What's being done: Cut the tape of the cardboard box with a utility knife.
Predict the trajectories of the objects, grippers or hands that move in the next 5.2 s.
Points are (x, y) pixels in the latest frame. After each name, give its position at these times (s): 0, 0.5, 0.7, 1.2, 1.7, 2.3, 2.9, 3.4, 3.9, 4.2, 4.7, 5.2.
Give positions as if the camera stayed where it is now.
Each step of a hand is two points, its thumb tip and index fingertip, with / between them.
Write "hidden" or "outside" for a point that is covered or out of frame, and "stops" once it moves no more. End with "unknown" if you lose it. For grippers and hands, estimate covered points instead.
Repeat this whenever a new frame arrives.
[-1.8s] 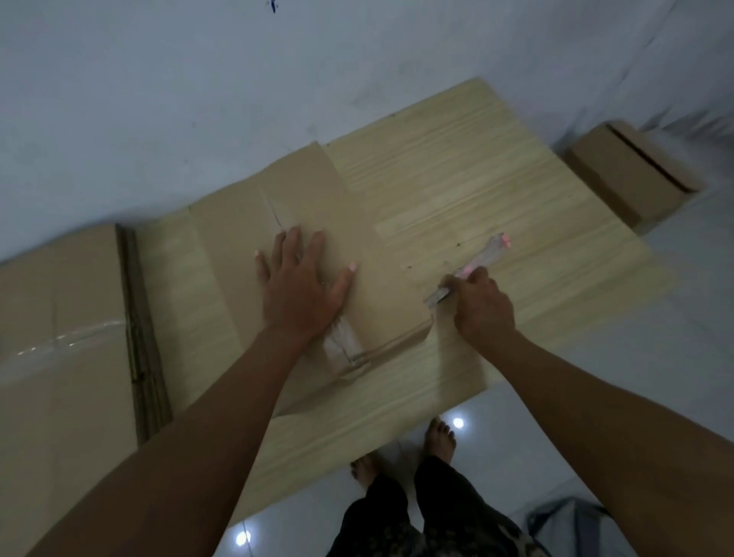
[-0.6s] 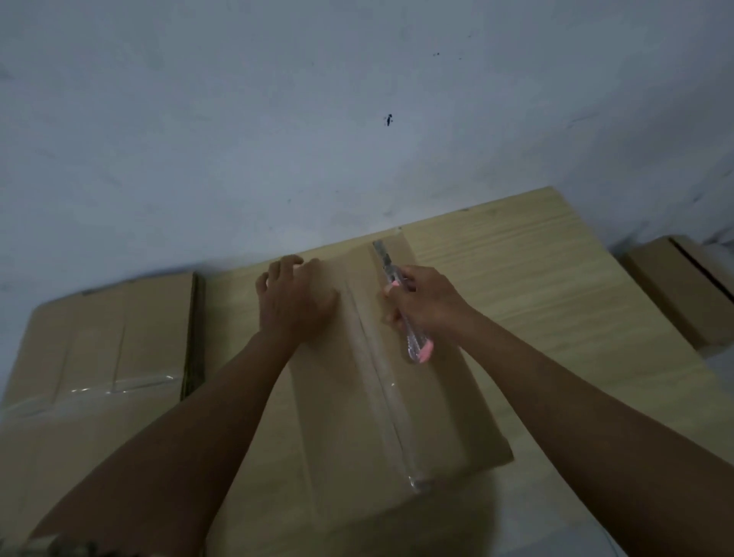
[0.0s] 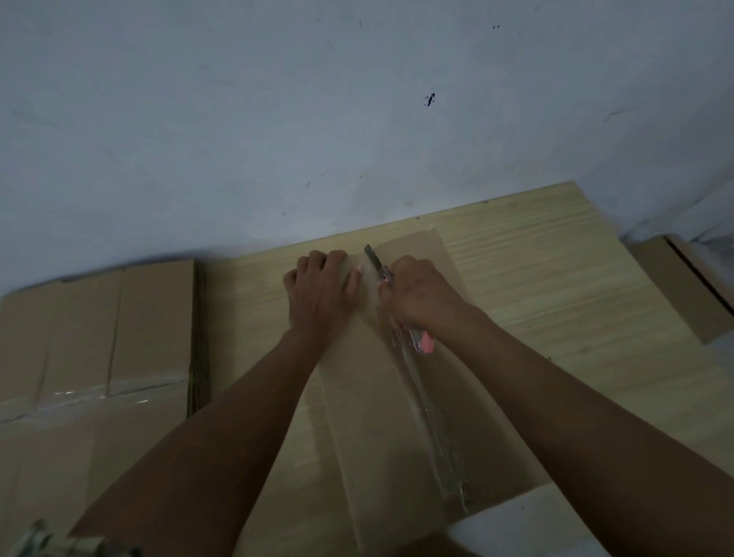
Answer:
brown cardboard box: (407, 373) (407, 376) (411, 376) (414, 373) (415, 374) (420, 374) (423, 372) stops
clear and pink utility knife: (403, 303) (400, 306) (408, 307) (402, 307) (402, 318) (416, 328) (401, 322) (401, 331) (401, 326) (411, 327) (435, 349) (451, 368)
left hand: (355, 270)/(341, 259) (355, 270)/(342, 259) (355, 272)/(341, 262) (357, 272)/(342, 262) (358, 273)/(344, 261) (359, 275)/(343, 263) (359, 275)/(344, 265) (358, 274)/(343, 264) (359, 273)/(342, 263) (360, 275)/(343, 264) (361, 278)/(346, 266) (387, 346)/(365, 308)
right hand: (381, 279)/(387, 283) (385, 284)/(391, 283) (388, 286)/(395, 283) (384, 282)/(395, 279) (380, 292)/(389, 288) (406, 326)/(407, 315) (398, 328)/(398, 319) (388, 320)/(391, 310) (391, 308)/(397, 301) (398, 315)/(399, 305) (425, 343)/(425, 345) (444, 368)/(448, 379)

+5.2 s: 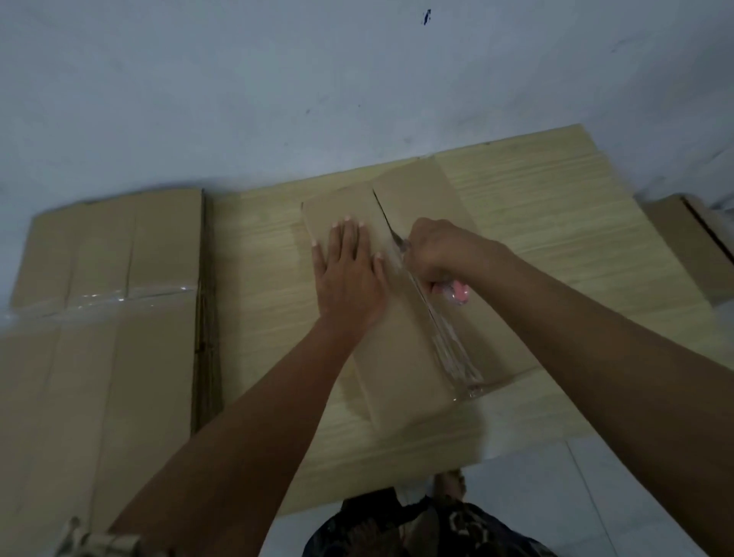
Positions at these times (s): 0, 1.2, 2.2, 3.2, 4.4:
brown cardboard box: (413, 285) (425, 295) (408, 286) (421, 280) (435, 287)
clear and pink utility knife: (431, 269) (471, 323) (452, 312) (517, 378) (552, 439)
left hand: (375, 255)/(357, 227) (463, 419)/(406, 299) (453, 403)/(399, 296) (452, 402)/(403, 290) (462, 387)/(414, 293)
right hand: (425, 270)/(427, 277) (464, 317)/(471, 321) (438, 304)/(437, 308) (500, 364)/(506, 393) (528, 412)/(514, 416)

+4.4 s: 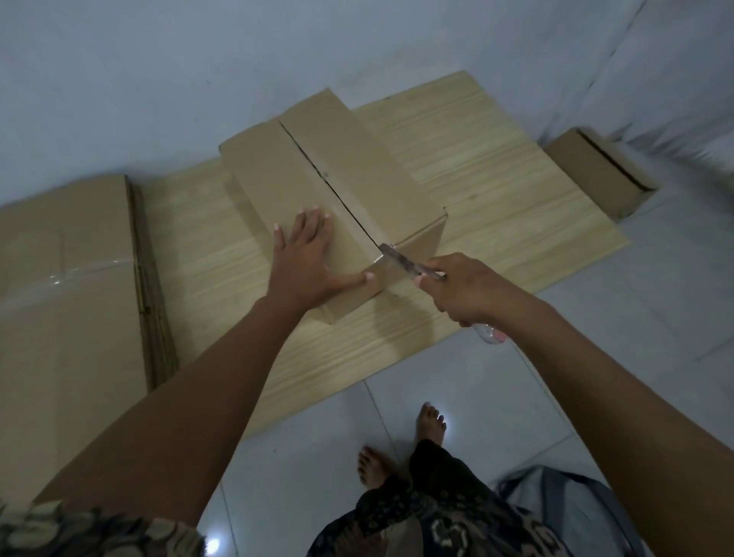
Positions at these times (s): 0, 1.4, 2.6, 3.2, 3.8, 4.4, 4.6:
brown cardboard box: (335, 198) (336, 194) (325, 192) (323, 191) (321, 189) stops
clear and pink utility knife: (442, 289) (458, 304) (436, 289) (422, 304) (418, 302) (412, 302) (415, 294)
left hand: (373, 275)/(324, 212) (362, 268)/(338, 229) (359, 260)/(339, 232) (356, 262)/(335, 220) stops
right hand: (418, 272)/(412, 282) (441, 276)/(432, 291) (419, 273)/(419, 288) (408, 296)/(420, 308) (403, 298)/(414, 300) (397, 295)/(408, 298) (395, 289)/(409, 290)

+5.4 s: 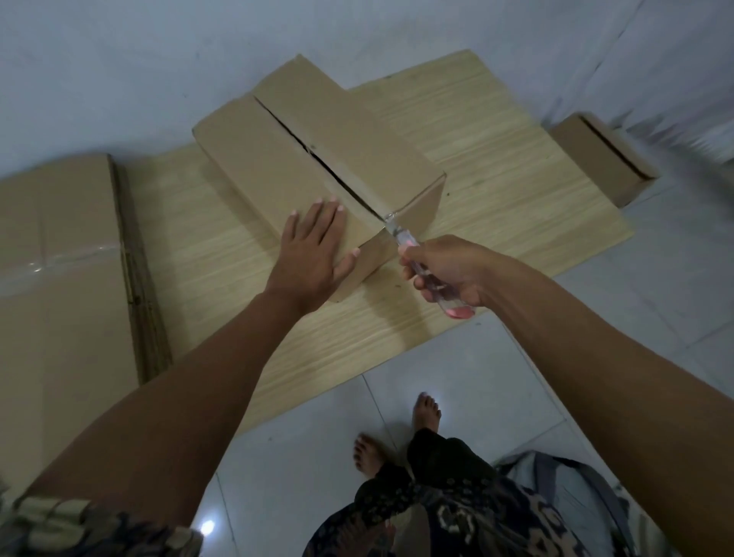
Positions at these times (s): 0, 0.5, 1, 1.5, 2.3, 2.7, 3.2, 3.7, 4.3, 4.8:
brown cardboard box: (321, 168) (331, 164) (334, 164) (301, 183) (300, 190) (296, 195) (289, 179) (278, 186) stops
clear and pink utility knife: (424, 270) (446, 249) (487, 234) (439, 164) (409, 117) (431, 151) (429, 151) (421, 142) (415, 152) (422, 153)
left hand: (353, 251)/(337, 211) (385, 211)/(347, 199) (367, 175)/(339, 185) (316, 216)/(277, 201) (330, 186)/(292, 158) (359, 120)/(320, 130) (367, 148)/(326, 135) (331, 153)/(302, 134) (334, 157)/(316, 137) (334, 155)/(318, 135)
right hand: (397, 250)/(398, 271) (424, 236)/(431, 248) (450, 236)/(460, 237) (419, 154)/(413, 169) (394, 110)/(389, 116) (412, 146)/(408, 155) (410, 136)/(410, 159) (400, 131)/(406, 155) (385, 145)/(394, 166) (393, 149)/(388, 166)

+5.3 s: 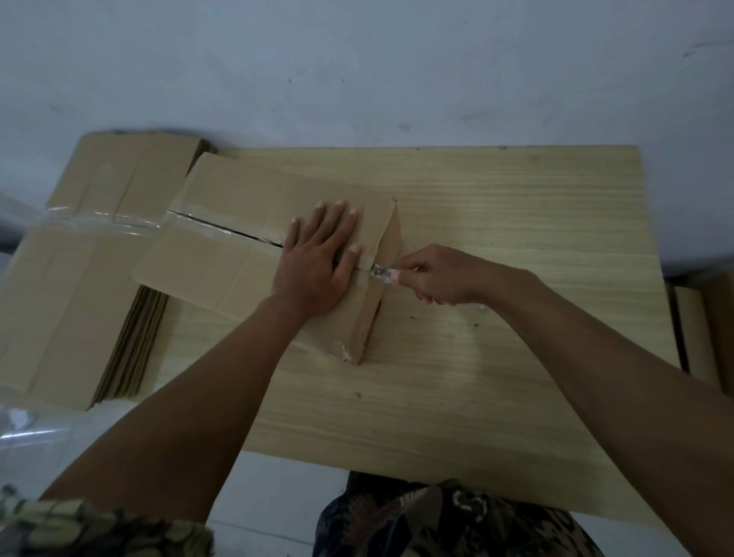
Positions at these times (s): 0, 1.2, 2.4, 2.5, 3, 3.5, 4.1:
brown cardboard box: (270, 250) (260, 247) (250, 249) stops
clear and pink utility knife: (427, 289) (412, 297) (418, 332) (417, 336) (409, 338) (406, 337) (400, 335)
left hand: (353, 246)/(352, 212) (342, 297)/(334, 268) (337, 301)/(323, 265) (336, 307)/(322, 266) (326, 311)/(306, 282) (325, 307)/(308, 282) (320, 306)/(308, 281)
right hand: (388, 269)/(382, 277) (379, 278)/(374, 285) (404, 327)/(409, 332) (402, 332)/(404, 333) (388, 330)/(392, 339) (379, 325)/(385, 341) (377, 329)/(367, 327)

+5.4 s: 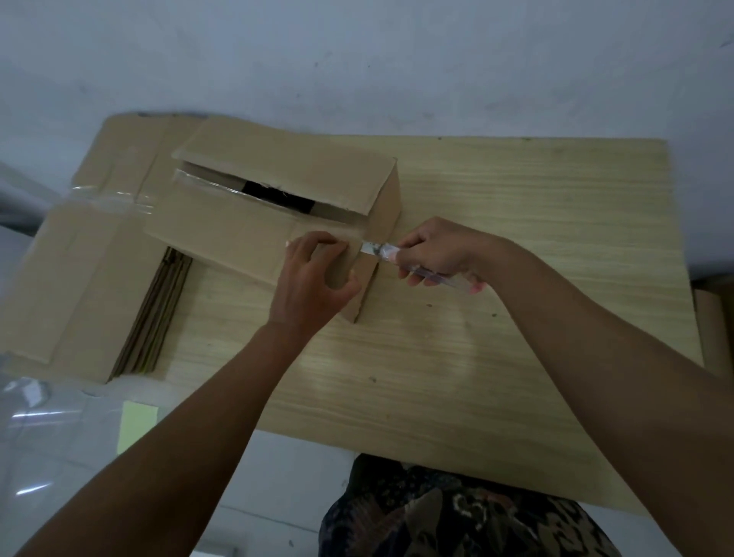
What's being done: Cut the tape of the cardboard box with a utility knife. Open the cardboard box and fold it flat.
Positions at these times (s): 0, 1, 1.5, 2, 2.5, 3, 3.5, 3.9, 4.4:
brown cardboard box: (279, 210) (281, 198) (282, 199) (280, 195) (267, 203) (228, 221) (259, 220) (278, 214) (290, 210)
clear and pink utility knife: (419, 266) (413, 235) (417, 228) (444, 292) (426, 305) (203, 379) stops
left hand: (350, 276)/(341, 248) (348, 265)/(338, 239) (350, 263)/(338, 237) (350, 233)/(317, 192) (349, 238)/(306, 206) (271, 283)/(240, 252) (197, 274)/(183, 246) (175, 274)/(206, 206) (247, 241)/(201, 197)
right hand: (391, 255)/(391, 264) (385, 235)/(394, 251) (392, 226)/(403, 241) (437, 302)/(446, 308) (416, 274)/(429, 258) (315, 237)/(330, 186) (399, 170)/(419, 186) (428, 181)/(442, 135) (431, 214)/(473, 171)

